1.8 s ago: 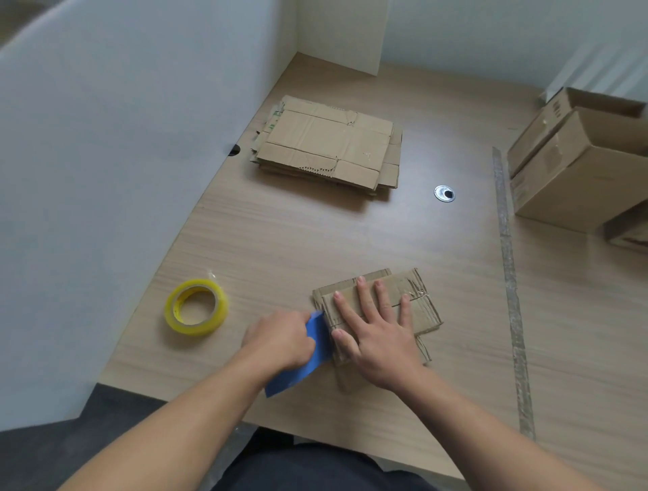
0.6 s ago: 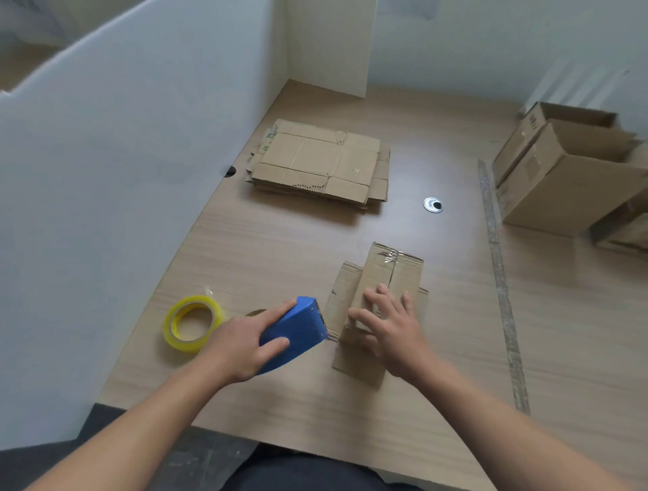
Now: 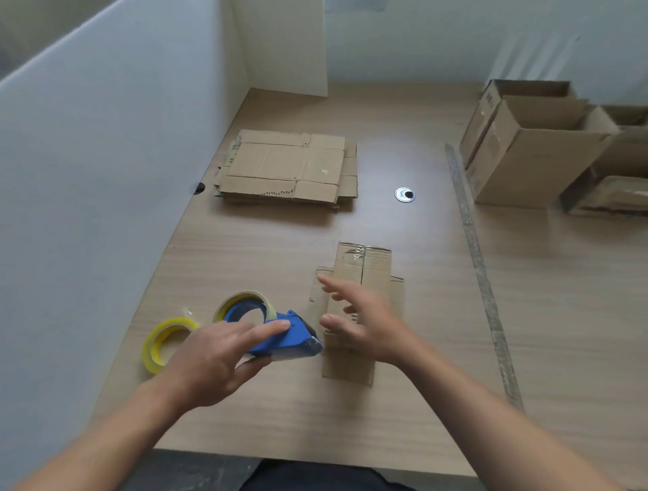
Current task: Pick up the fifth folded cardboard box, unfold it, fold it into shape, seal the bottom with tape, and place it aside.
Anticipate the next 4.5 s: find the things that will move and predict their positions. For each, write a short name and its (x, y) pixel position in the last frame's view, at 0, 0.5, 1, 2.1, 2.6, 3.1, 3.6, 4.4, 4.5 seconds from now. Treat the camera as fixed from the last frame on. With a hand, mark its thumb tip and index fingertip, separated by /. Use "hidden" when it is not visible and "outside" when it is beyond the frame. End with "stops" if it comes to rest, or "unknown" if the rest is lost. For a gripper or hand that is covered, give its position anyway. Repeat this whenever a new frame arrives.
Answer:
small cardboard box with shipping label: (359, 299) (359, 299) (359, 299) (359, 299) (357, 302) (353, 297) (347, 292) (328, 285) (328, 285)
blue tape dispenser: (269, 329) (310, 346) (274, 332) (277, 325) (277, 325) (278, 324) (257, 329) (264, 319) (276, 319)
left hand: (272, 353)/(288, 317) (302, 351)/(329, 309) (283, 327)/(312, 306) (289, 321)/(313, 305) (289, 319)/(315, 304) (291, 318)/(318, 302) (263, 325)/(292, 301) (274, 311)/(296, 299) (284, 309)/(305, 298)
right hand: (321, 317)/(315, 276) (363, 322)/(372, 336) (412, 335)/(417, 349) (368, 351)/(381, 357) (373, 353)/(385, 350) (362, 342)/(348, 304) (336, 327)/(337, 296) stops

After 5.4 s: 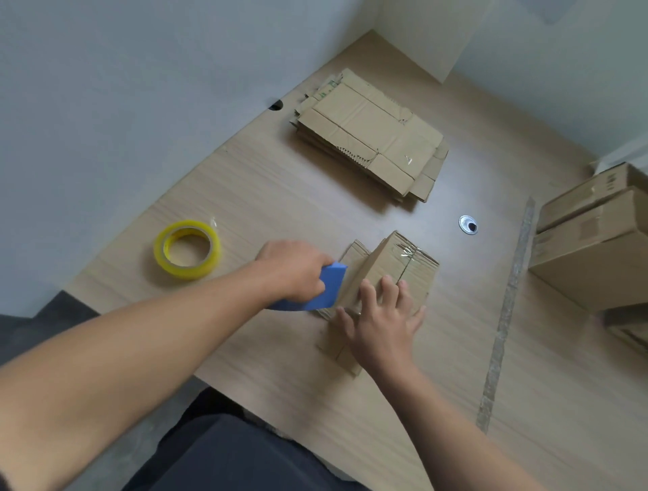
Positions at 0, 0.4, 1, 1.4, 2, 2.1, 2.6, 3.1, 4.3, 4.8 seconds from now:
small cardboard box with shipping label: (383, 289) (382, 291) (378, 288) (368, 292) (371, 293) (375, 286) stops
blue tape dispenser: (308, 289) (288, 277) (290, 245) (279, 238) (277, 243) (281, 242) (287, 239) (293, 249) (295, 266) (304, 263)
left hand: (315, 276)/(323, 268) (295, 268)/(312, 245) (298, 235)/(320, 211) (287, 227)/(310, 203) (282, 234)/(306, 207) (282, 240)/(308, 210) (276, 259)/(305, 245) (279, 269)/(311, 259) (308, 267)/(340, 266) (321, 263)/(340, 270)
right hand: (339, 311)/(364, 291) (342, 311)/(362, 283) (349, 275)/(388, 251) (379, 313)/(374, 265) (344, 297)/(364, 260) (355, 312)/(362, 268) (354, 310)/(359, 280) (330, 286)/(331, 269) (407, 337)/(395, 351) (393, 327)/(382, 343)

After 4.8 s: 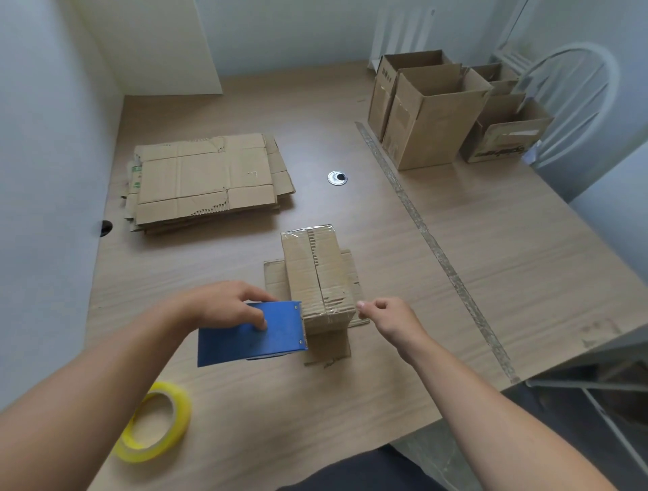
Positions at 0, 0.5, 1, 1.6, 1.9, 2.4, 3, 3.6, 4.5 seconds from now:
small cardboard box with shipping label: (318, 286) (318, 286) (318, 286) (315, 281) (315, 282) (313, 281) (314, 275) (308, 293) (321, 307)
blue tape dispenser: (253, 333) (257, 332) (254, 330) (251, 327) (234, 329) (218, 326) (241, 309) (214, 315) (236, 315)
left hand: (264, 321)/(284, 308) (269, 321)/(286, 301) (268, 320)/(287, 300) (263, 322)/(282, 297) (248, 329)/(269, 298) (235, 318)/(249, 291) (269, 303)/(267, 293) (233, 319)/(226, 283) (279, 313)/(267, 295)
right hand: (357, 302)/(361, 320) (355, 314)/(357, 322) (348, 312)/(352, 322) (321, 314)/(309, 281) (318, 311)/(312, 284) (316, 313)/(310, 282) (311, 306)/(309, 283) (311, 311)/(302, 283) (359, 280)/(350, 264)

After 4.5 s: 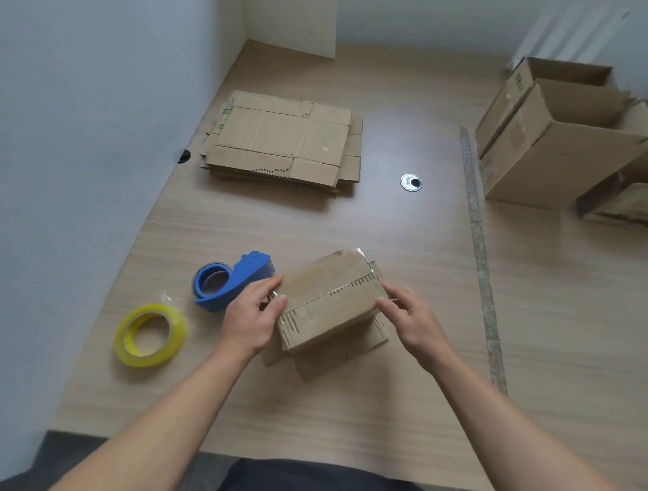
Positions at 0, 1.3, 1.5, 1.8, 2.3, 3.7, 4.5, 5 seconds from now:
small cardboard box with shipping label: (327, 309) (344, 305) (340, 306) (339, 310) (339, 313) (338, 314) (359, 292) (364, 287)
left hand: (283, 297)/(280, 275) (284, 271)/(292, 265) (293, 275)/(278, 251) (302, 290)/(285, 261) (297, 298)/(279, 269) (293, 327)/(280, 311) (330, 311)/(319, 278) (337, 279)/(336, 265)
right hand: (377, 300)/(375, 280) (386, 298)/(389, 254) (385, 306)/(390, 274) (376, 319)/(383, 283) (365, 274)/(362, 273) (383, 307)/(384, 293) (411, 296)/(396, 292) (414, 292)/(398, 291)

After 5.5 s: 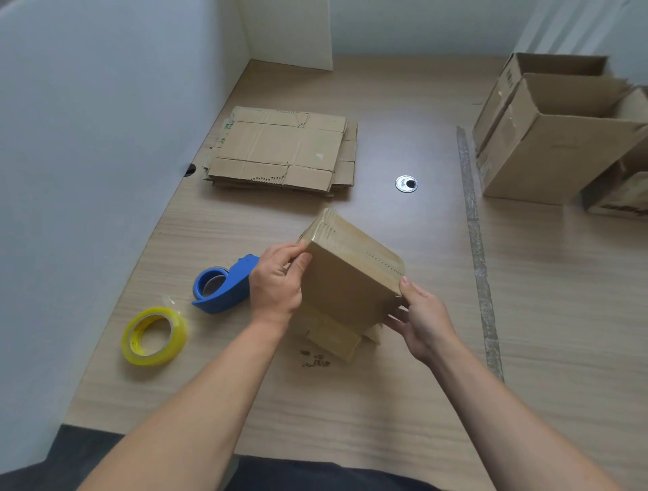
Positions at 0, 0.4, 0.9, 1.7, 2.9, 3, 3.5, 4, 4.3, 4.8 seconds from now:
small cardboard box with shipping label: (346, 278) (345, 287) (347, 290) (344, 265) (350, 241) (357, 254) (349, 276) (349, 287) (349, 285) (346, 290)
left hand: (307, 253)/(305, 243) (296, 267)/(298, 266) (301, 273)/(301, 264) (298, 273)/(293, 246) (305, 265)/(299, 254) (316, 281)/(302, 252) (320, 307)/(311, 284) (310, 316)/(297, 276) (314, 318)/(295, 270) (307, 310)/(294, 269)
right hand: (400, 281)/(384, 281) (387, 284)/(379, 275) (384, 280)/(388, 259) (393, 272)/(391, 257) (391, 269)/(401, 241) (399, 263)/(417, 238) (386, 313)/(404, 273) (387, 322)/(411, 264) (417, 253)/(423, 227) (406, 255)/(387, 260)

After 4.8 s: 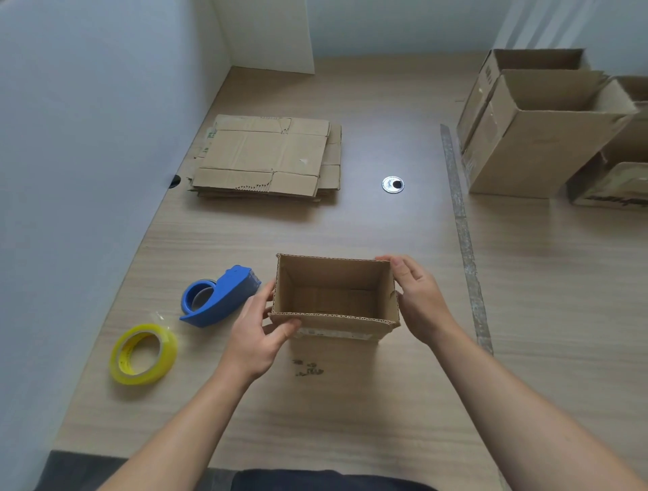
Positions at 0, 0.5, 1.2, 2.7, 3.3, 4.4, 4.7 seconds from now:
small cardboard box with shipping label: (334, 298) (333, 293) (344, 281) outside outside outside outside
left hand: (295, 320)/(280, 279) (299, 323)/(288, 291) (300, 282)/(299, 276) (625, 234)/(610, 214) (625, 228)/(610, 215) (559, 266)/(548, 245) (412, 328)/(401, 297)
right hand: (392, 259)/(374, 265) (398, 319)/(396, 289) (377, 322)/(405, 271) outside outside outside/(639, 274) (510, 313)/(510, 291)

